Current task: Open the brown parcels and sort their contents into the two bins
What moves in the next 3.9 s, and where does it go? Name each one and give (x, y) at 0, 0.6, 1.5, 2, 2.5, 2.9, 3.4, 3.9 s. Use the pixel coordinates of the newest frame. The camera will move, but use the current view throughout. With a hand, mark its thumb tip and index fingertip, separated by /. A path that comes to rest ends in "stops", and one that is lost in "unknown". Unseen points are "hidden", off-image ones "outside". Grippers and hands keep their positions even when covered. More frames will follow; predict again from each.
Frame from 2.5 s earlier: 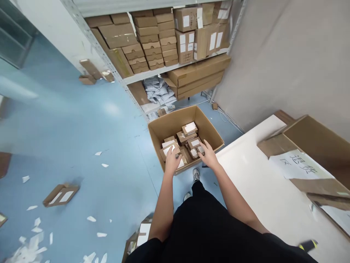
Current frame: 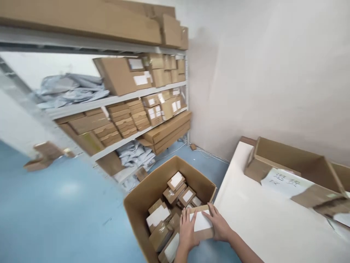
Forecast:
small brown parcel with white label: (200, 222) (293, 241) (299, 220) (299, 220) (307, 227) (313, 229) (310, 226) (319, 232)
black and yellow utility knife: outside outside outside outside outside (345, 237) (314, 222) outside
left hand: (199, 244)/(196, 210) (287, 255)/(285, 226) (290, 224)/(287, 210) (291, 223)/(294, 204) (308, 238)/(294, 209) (314, 243)/(297, 210) (316, 244)/(297, 210) (321, 245)/(301, 213)
right hand: (216, 237)/(205, 212) outside/(293, 234) (310, 236)/(308, 237) outside outside (347, 244)/(344, 234) (318, 235)/(309, 219) outside/(338, 262)

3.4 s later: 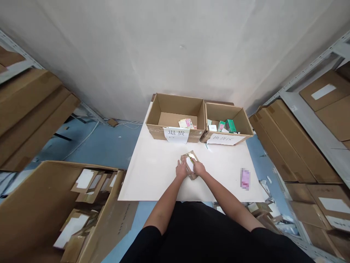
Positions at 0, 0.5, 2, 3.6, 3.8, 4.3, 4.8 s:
small brown parcel with white label: (190, 164) (194, 165) (194, 169) (183, 165) stops
black and yellow utility knife: (192, 160) (203, 176) hidden (190, 165) (192, 158) (200, 170) (197, 171)
left hand: (193, 173)/(186, 156) (195, 172)/(188, 157) (198, 177)/(197, 167) (181, 174)/(185, 165) (184, 174)/(184, 167) stops
right hand: (193, 168)/(191, 159) (205, 185)/(201, 177) unknown

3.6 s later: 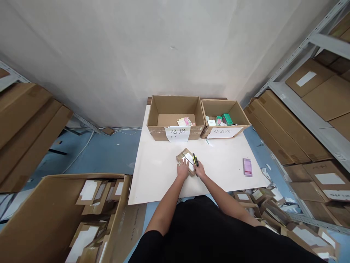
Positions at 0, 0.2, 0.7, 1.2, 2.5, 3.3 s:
black and yellow utility knife: (195, 160) (196, 153) (205, 163) (202, 165) (206, 169) (206, 162)
right hand: (194, 165)/(194, 161) (195, 156)/(194, 156) (206, 168)/(205, 161) (200, 173)/(201, 164) (201, 170)/(205, 169) (199, 164)/(205, 163)

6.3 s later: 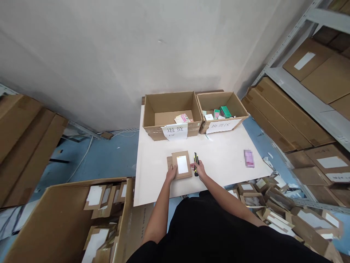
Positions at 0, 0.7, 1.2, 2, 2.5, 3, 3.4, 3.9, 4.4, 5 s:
small brown parcel with white label: (182, 164) (186, 161) (184, 162) (186, 160) (188, 160) (192, 158) (192, 159) (192, 159) (192, 159) (191, 156)
black and yellow utility knife: (196, 164) (192, 168) (194, 164) (190, 157) (200, 170) (213, 171) (206, 159) (207, 162) (206, 159) (205, 156)
left hand: (176, 165)/(173, 164) (179, 169)/(179, 168) (182, 170)/(181, 154) (189, 167)/(182, 155) (191, 166)/(182, 155) (192, 163)/(190, 155) (194, 165)/(191, 158) (194, 165)/(190, 158) (194, 165)/(190, 158) (185, 162)/(183, 156)
right hand: (193, 161)/(195, 162) (190, 165)/(192, 165) (191, 162)/(193, 162) (187, 167)/(188, 160) (200, 175)/(200, 168) (210, 166)/(212, 166) (208, 164)/(207, 156) (208, 167)/(207, 160) unknown

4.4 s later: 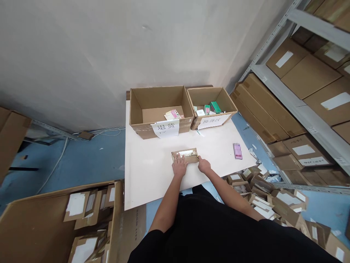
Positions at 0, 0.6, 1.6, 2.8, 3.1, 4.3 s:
black and yellow utility knife: (199, 155) (198, 152) (197, 149) (195, 159) (195, 156) (205, 160)
left hand: (187, 162)/(183, 155) (178, 160)/(175, 153) (182, 165)/(182, 159) (188, 161)/(183, 152) (188, 161)/(183, 152) (191, 159)/(183, 153)

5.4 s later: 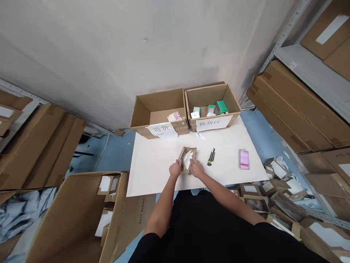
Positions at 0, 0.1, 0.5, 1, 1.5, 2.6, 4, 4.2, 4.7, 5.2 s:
left hand: (181, 160)/(178, 162) (181, 161)/(181, 164) (183, 164)/(184, 164) (181, 161)/(175, 158) (188, 164)/(188, 161) (193, 176)/(191, 172) (194, 175)/(191, 174) (194, 174)/(191, 172) (195, 171)/(192, 162) (191, 169)/(190, 164)
right hand: (190, 166)/(190, 159) (189, 164)/(191, 157) (190, 165)/(192, 151) unknown

